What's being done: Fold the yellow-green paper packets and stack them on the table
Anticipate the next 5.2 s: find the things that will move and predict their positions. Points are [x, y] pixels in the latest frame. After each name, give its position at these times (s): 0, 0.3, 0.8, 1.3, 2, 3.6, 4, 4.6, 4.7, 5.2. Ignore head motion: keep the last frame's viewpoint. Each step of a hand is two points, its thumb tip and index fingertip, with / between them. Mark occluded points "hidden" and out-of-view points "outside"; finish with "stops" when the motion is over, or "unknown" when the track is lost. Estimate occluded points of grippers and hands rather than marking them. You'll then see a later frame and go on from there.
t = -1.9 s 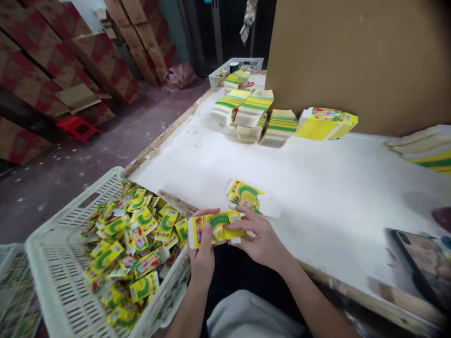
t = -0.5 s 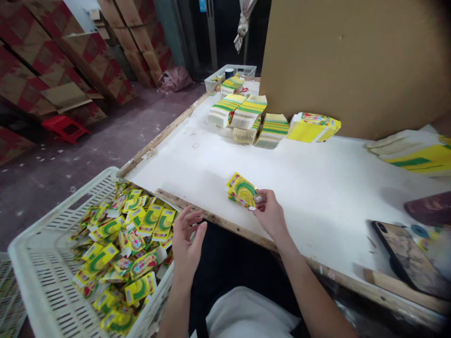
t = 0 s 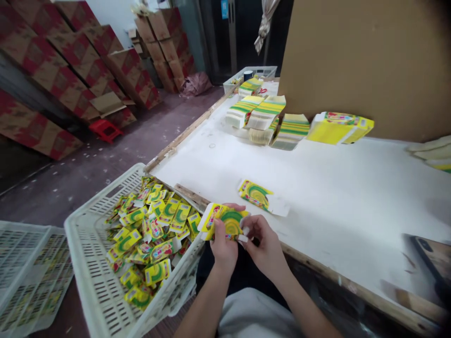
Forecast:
yellow-green paper packet: [224, 222] [226, 221] [226, 215] [231, 215] [241, 227] [234, 222] hidden hidden hidden hidden
yellow-green paper packet: [258, 195] [258, 195] [258, 195] [258, 195] [258, 195] [258, 195] [255, 195] [206, 221] [205, 224] [244, 217]
left hand: [216, 217]/[231, 208] [217, 219]/[234, 211] [219, 218]/[235, 202] [224, 218]/[228, 206] [250, 238]/[240, 209] [234, 234]/[227, 213] [186, 219]/[170, 205] [186, 219]/[213, 214] [181, 222]/[210, 215] [216, 217]/[215, 209]
right hand: [241, 236]/[245, 228] [241, 236]/[245, 226] [239, 235]/[245, 222] [241, 233]/[238, 217] [257, 225]/[265, 199] [253, 222]/[253, 194] [268, 210]/[261, 199] [228, 261]/[222, 231] [224, 266]/[218, 233] [260, 222]/[252, 218]

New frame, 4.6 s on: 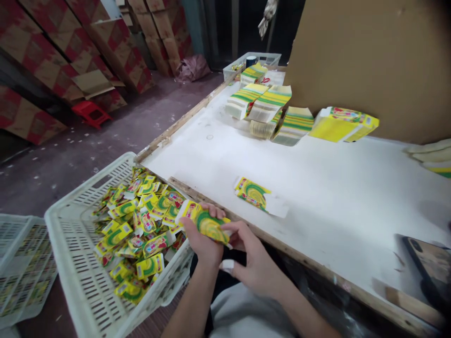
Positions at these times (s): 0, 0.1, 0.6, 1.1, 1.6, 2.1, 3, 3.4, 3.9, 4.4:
yellow-green paper packet: [204, 223] [203, 226] [246, 219] [243, 232] [248, 236] [243, 225] [149, 205] hidden hidden hidden
yellow-green paper packet: [254, 194] [254, 194] [254, 194] [254, 194] [254, 194] [254, 194] [253, 194] [252, 193] [246, 194] [221, 222]
left hand: [182, 219]/[211, 213] [176, 222]/[208, 214] [214, 217]/[213, 207] [250, 244]/[240, 213] [245, 243]/[247, 224] [241, 236]/[234, 214] [173, 212]/[138, 199] [231, 222]/[222, 205] [241, 225]/[230, 203] [207, 218]/[221, 206]
right hand: [226, 263]/[221, 232] [221, 268]/[216, 233] [261, 222]/[253, 218] [255, 226]/[264, 197] [243, 241]/[248, 204] [257, 229]/[243, 218] [267, 206]/[262, 191] [270, 209]/[264, 193] [254, 214]/[260, 198] [235, 239]/[234, 224]

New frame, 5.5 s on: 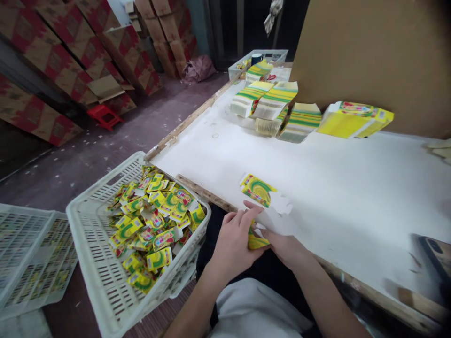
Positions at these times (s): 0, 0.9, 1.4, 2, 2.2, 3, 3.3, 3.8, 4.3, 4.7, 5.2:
yellow-green paper packet: [256, 238] [246, 220] [198, 201] hidden hidden hidden hidden hidden hidden hidden hidden
yellow-green paper packet: [260, 192] [260, 192] [260, 192] [256, 188] [235, 210] [229, 218] [226, 214] [231, 213] [235, 215] [231, 215] [232, 218]
left hand: [266, 246]/[262, 213] [247, 232]/[239, 210] [205, 210]/[189, 195] [242, 223]/[234, 203] [239, 214]/[232, 195] [221, 216]/[228, 198] [207, 209]/[218, 192] [217, 212]/[229, 196] [221, 212]/[229, 199] [213, 209]/[226, 195] [217, 210]/[227, 201]
right hand: [255, 222]/[251, 201] [268, 225]/[251, 217] [261, 207]/[266, 183] [270, 203]/[271, 188] [253, 224]/[256, 203] [244, 235]/[250, 219] [245, 237]/[247, 209] [245, 234]/[249, 210] [247, 236]/[250, 207] [246, 235]/[249, 206] [243, 239]/[246, 211]

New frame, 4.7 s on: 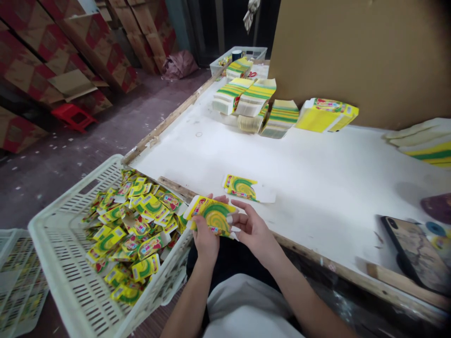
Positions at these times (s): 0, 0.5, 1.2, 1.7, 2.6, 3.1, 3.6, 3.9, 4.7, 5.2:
yellow-green paper packet: [212, 216] [213, 219] [228, 214] [228, 219] [239, 226] [236, 220] [232, 218] [231, 218] [147, 205] [146, 202]
left hand: [195, 211]/[209, 196] [199, 212]/[211, 201] [213, 206]/[215, 201] [236, 242]/[221, 211] [242, 239]/[240, 209] [236, 232]/[225, 203] [234, 228]/[223, 204] [233, 228]/[222, 206] [170, 209]/[138, 200] [216, 217]/[212, 205]
right hand: [231, 234]/[232, 204] [227, 238]/[229, 209] [240, 226]/[231, 212] [251, 213]/[236, 212] [239, 224]/[239, 195] [248, 223]/[236, 208] [250, 218]/[236, 217] [244, 220]/[230, 214] [253, 199]/[251, 188] [256, 200]/[253, 196]

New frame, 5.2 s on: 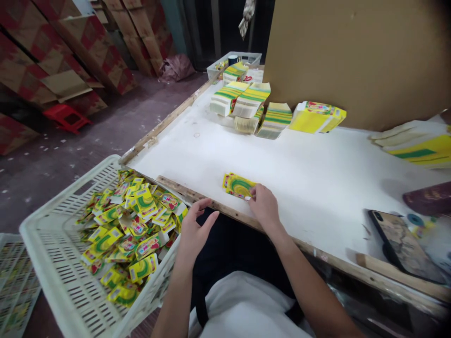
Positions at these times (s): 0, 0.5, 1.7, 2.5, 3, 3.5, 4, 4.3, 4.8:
yellow-green paper packet: [240, 186] [213, 208] [228, 207] [244, 227] [234, 215] [233, 214] [159, 195] [151, 200] [151, 200]
yellow-green paper packet: hidden [242, 184] [242, 184] [242, 184] [242, 184] [242, 184] [242, 184] [239, 186] [214, 207]
left hand: [216, 213]/[211, 201] [194, 211]/[212, 195] [217, 205]/[218, 199] [247, 236]/[241, 204] [235, 226]/[227, 200] [233, 229]/[228, 206] [180, 204]/[140, 195] [192, 207]/[173, 194] [217, 215]/[215, 200]
right hand: [253, 197]/[251, 193] [226, 226]/[231, 219] [239, 217]/[239, 214] [244, 216]/[236, 196] [240, 220]/[231, 199] [253, 221]/[235, 215] [250, 197]/[248, 189] [246, 198]/[249, 193] [232, 223]/[234, 217]

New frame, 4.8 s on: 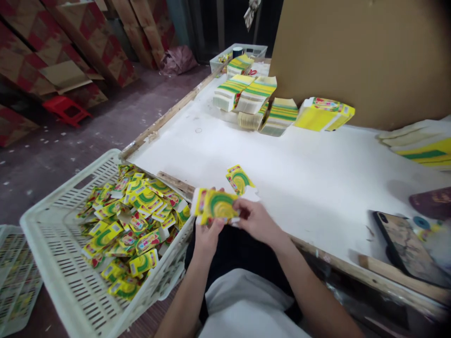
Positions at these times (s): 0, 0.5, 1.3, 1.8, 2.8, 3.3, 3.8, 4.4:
yellow-green paper packet: [217, 206] [222, 204] [240, 219] [237, 213] [189, 195] hidden hidden hidden
yellow-green paper packet: [241, 181] [241, 181] [241, 181] [241, 181] [241, 181] [237, 180] [234, 185] [231, 185]
left hand: [219, 213]/[217, 198] [210, 206]/[217, 201] [244, 228]/[230, 199] [237, 226]/[235, 205] [197, 208]/[173, 193] [200, 206]/[191, 194] [210, 211]/[207, 200] [220, 213]/[218, 205]
right hand: [233, 221]/[236, 215] [233, 219]/[231, 211] [248, 212]/[248, 187] [234, 224]/[231, 193] [240, 204]/[238, 187] [242, 198]/[245, 194] [246, 198]/[246, 194] [252, 200]/[245, 194]

